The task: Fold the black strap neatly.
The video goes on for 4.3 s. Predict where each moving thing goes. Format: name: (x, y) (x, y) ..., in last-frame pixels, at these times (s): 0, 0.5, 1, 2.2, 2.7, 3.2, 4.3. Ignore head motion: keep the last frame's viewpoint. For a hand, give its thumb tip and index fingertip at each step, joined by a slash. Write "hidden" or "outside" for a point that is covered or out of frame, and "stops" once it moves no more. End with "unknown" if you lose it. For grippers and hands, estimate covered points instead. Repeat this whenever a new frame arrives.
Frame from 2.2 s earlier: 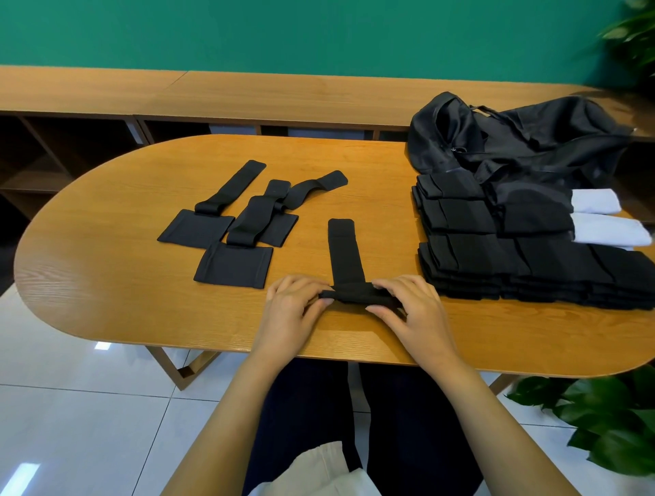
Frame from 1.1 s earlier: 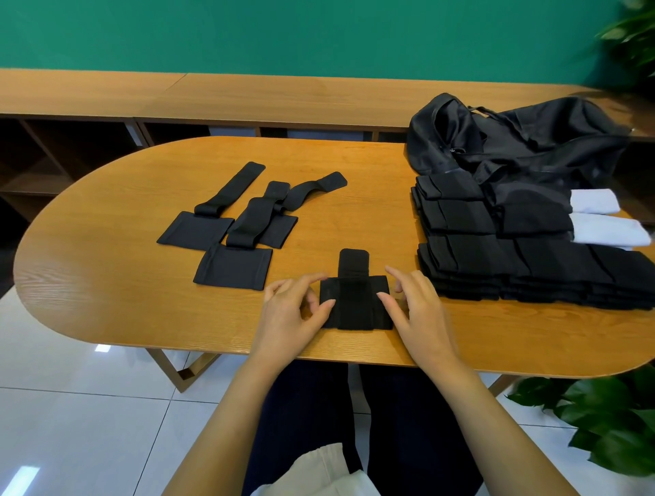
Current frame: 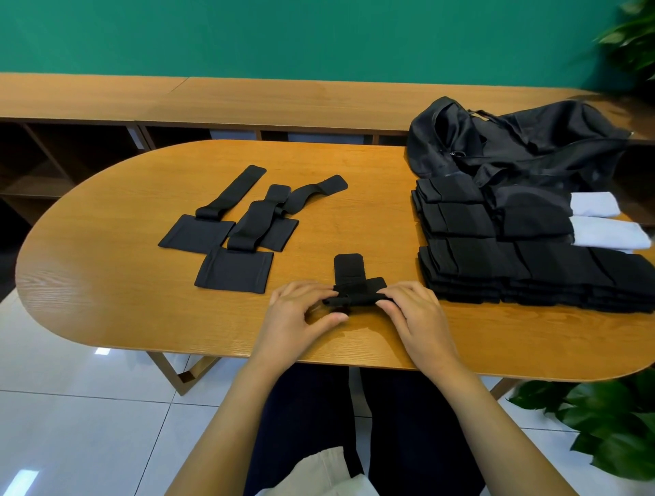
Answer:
black wrist strap: (355, 292) (355, 293) (359, 294) (387, 219) (392, 222) stops
black wrist strap: (238, 260) (238, 260) (238, 260) (238, 260) (238, 260) (298, 266) (336, 282)
left hand: (346, 312)/(339, 288) (325, 298)/(325, 300) (330, 301)/(308, 253) (301, 274)/(300, 258) (295, 273)/(292, 260) (318, 284)/(327, 266) (323, 296)/(326, 292)
right hand: (384, 298)/(376, 292) (379, 303)/(377, 287) (383, 297)/(393, 262) (362, 242)/(382, 223) (349, 257)/(359, 236) (340, 289)/(326, 260) (360, 314)/(360, 289)

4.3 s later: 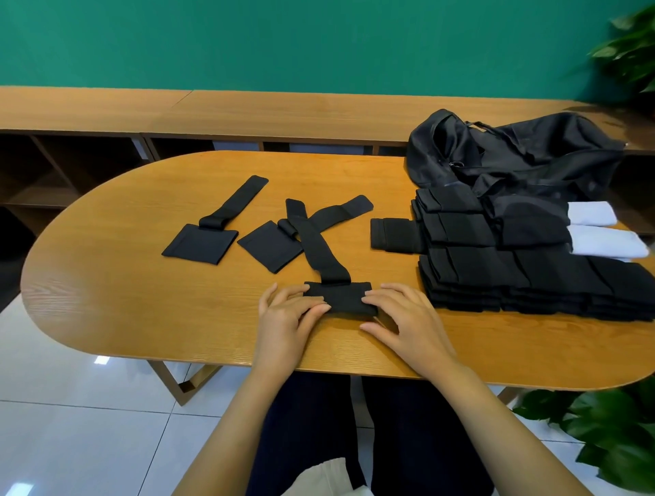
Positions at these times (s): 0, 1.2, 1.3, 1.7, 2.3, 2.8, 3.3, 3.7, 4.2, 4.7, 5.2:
black wrist strap: (338, 290) (317, 283) (312, 283) (342, 296) (346, 292) (349, 286) (354, 299) (355, 296) (355, 302) (351, 311) (346, 323)
black wrist strap: (276, 241) (276, 241) (269, 235) (268, 239) (262, 254) stops
left hand: (325, 304)/(328, 301) (287, 275)/(284, 260) (287, 256)/(285, 241) (295, 258)/(296, 242) (327, 281)/(326, 263) (338, 305)/(338, 294) (343, 314)/(337, 289) (331, 303)/(327, 305) (329, 303)/(316, 265) (324, 293)/(335, 279) (332, 301)/(339, 287)
right hand: (361, 322)/(361, 298) (328, 276)/(326, 252) (319, 279)/(317, 255) (346, 294)/(344, 272) (358, 293)/(354, 267) (362, 317)/(359, 292) (385, 301)/(374, 296) (380, 304)/(381, 275) (379, 303)/(382, 273) (368, 313)/(360, 293) (365, 317)/(352, 296)

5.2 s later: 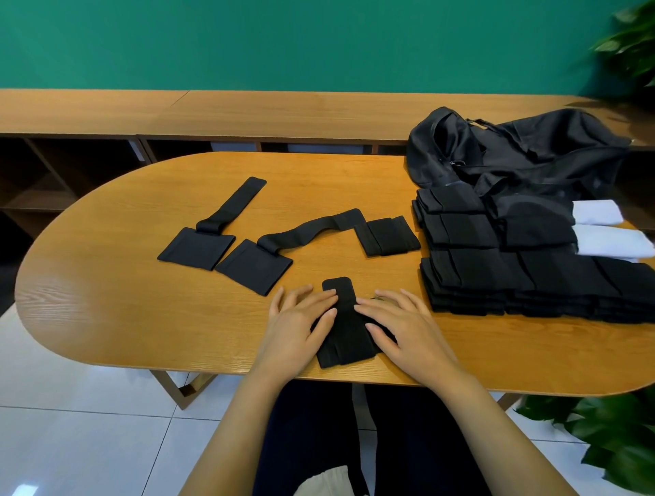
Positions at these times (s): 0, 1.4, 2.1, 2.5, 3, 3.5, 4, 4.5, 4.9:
black wrist strap: (347, 329) (354, 304) (351, 308) (339, 287) (385, 231) (385, 228) (391, 230) stops
black wrist strap: (261, 260) (261, 260) (261, 260) (261, 260) (261, 260) (261, 260) (260, 254) (314, 286) (343, 293)
left hand: (332, 307)/(339, 292) (327, 310)/(327, 307) (349, 330)/(337, 292) (332, 305)/(325, 287) (314, 293)/(304, 270) (313, 292)/(306, 272) (298, 287)/(291, 270) (303, 291)/(300, 277) (348, 329)/(338, 299)
right hand: (366, 322)/(353, 301) (373, 311)/(375, 286) (380, 305)/(383, 276) (349, 323)/(346, 319) (368, 255)/(384, 231) (365, 256)/(374, 233) (351, 260)/(359, 233) (333, 302)/(323, 279) (362, 305)/(356, 287)

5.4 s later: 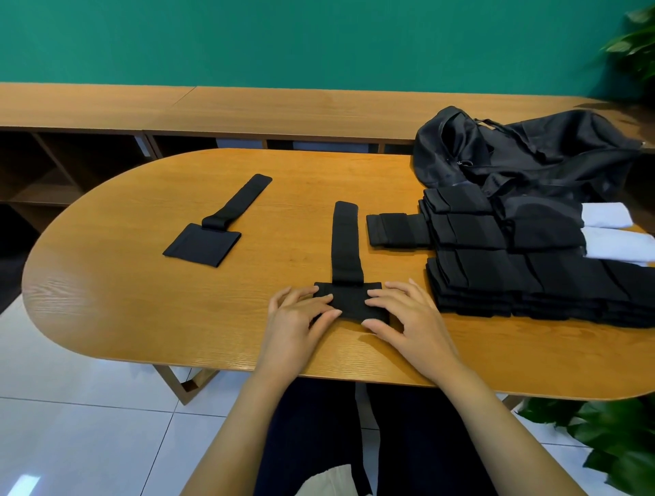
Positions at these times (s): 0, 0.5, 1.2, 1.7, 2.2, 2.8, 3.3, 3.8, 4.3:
left hand: (338, 311)/(339, 306) (347, 320)/(336, 293) (327, 303)/(307, 264) (344, 318)/(339, 303) (339, 313)/(337, 302) (338, 314)/(335, 296) (325, 302)/(322, 284) (326, 303)/(315, 274) (352, 327)/(340, 293)
right hand: (366, 317)/(363, 297) (386, 302)/(376, 295) (380, 306)/(390, 268) (359, 327)/(357, 296) (374, 310)/(370, 300) (382, 307)/(378, 297) (384, 304)/(385, 298) (375, 308)/(382, 276) (362, 321)/(365, 287)

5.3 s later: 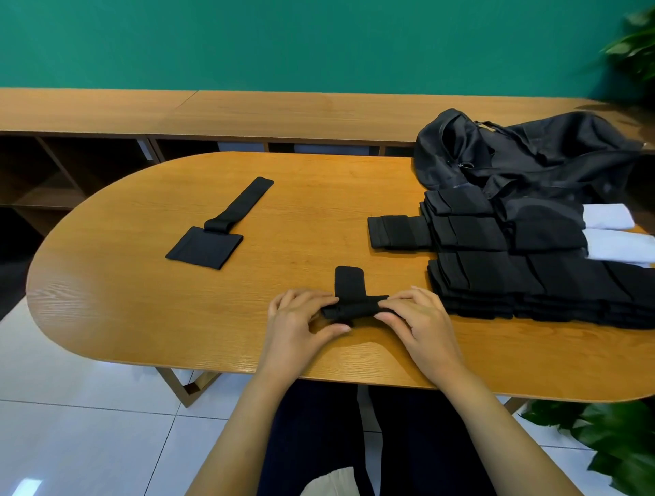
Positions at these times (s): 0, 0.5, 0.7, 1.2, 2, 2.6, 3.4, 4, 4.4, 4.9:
black wrist strap: (355, 304) (354, 298) (356, 298) (351, 304) (333, 271) (396, 219) stops
black wrist strap: (210, 239) (210, 239) (210, 239) (210, 239) (210, 239) (210, 239) (214, 240) (346, 289) (342, 297) (351, 303)
left hand: (352, 323)/(340, 293) (332, 308)/(324, 315) (331, 308)/(325, 293) (353, 325)/(338, 290) (323, 294)/(303, 266) (320, 292)/(292, 260) (254, 266)/(234, 253) (363, 326)/(360, 297) (332, 315)/(333, 313) (332, 317)/(330, 301)
right hand: (383, 308)/(377, 300) (387, 309)/(381, 286) (386, 306)/(391, 267) (376, 310)/(372, 299) (327, 314)/(329, 286) (381, 246)/(396, 236) (360, 290)/(353, 275) (388, 306)/(370, 290) (368, 329)/(365, 300) (383, 301)/(381, 293)

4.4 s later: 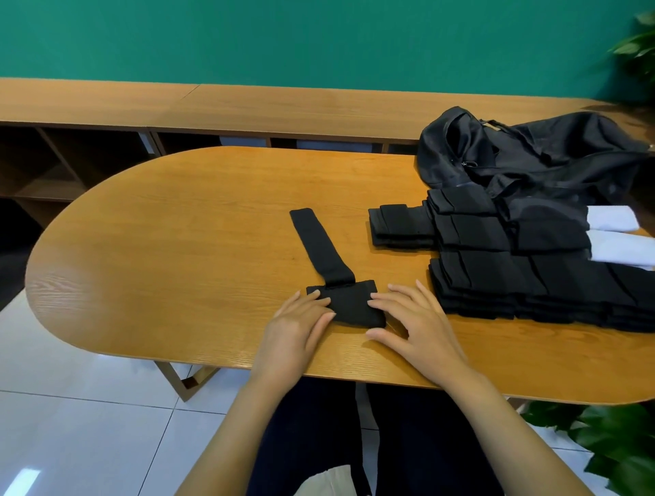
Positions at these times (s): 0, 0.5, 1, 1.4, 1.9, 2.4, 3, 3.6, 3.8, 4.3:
left hand: (332, 312)/(333, 310) (332, 314)/(331, 297) (324, 305)/(316, 312) (324, 307)/(302, 264) (345, 328)/(341, 299) (342, 321)/(333, 294) (319, 301)/(319, 309) (323, 304)/(315, 297) (318, 303)/(308, 272) (325, 305)/(309, 274)
right hand: (369, 326)/(365, 297) (384, 299)/(382, 291) (376, 304)/(380, 304) (374, 302)/(387, 270) (379, 301)/(375, 291) (378, 306)/(371, 300) (371, 307)/(376, 288) (381, 300)/(381, 300) (387, 300)/(386, 282) (386, 296)/(388, 274)

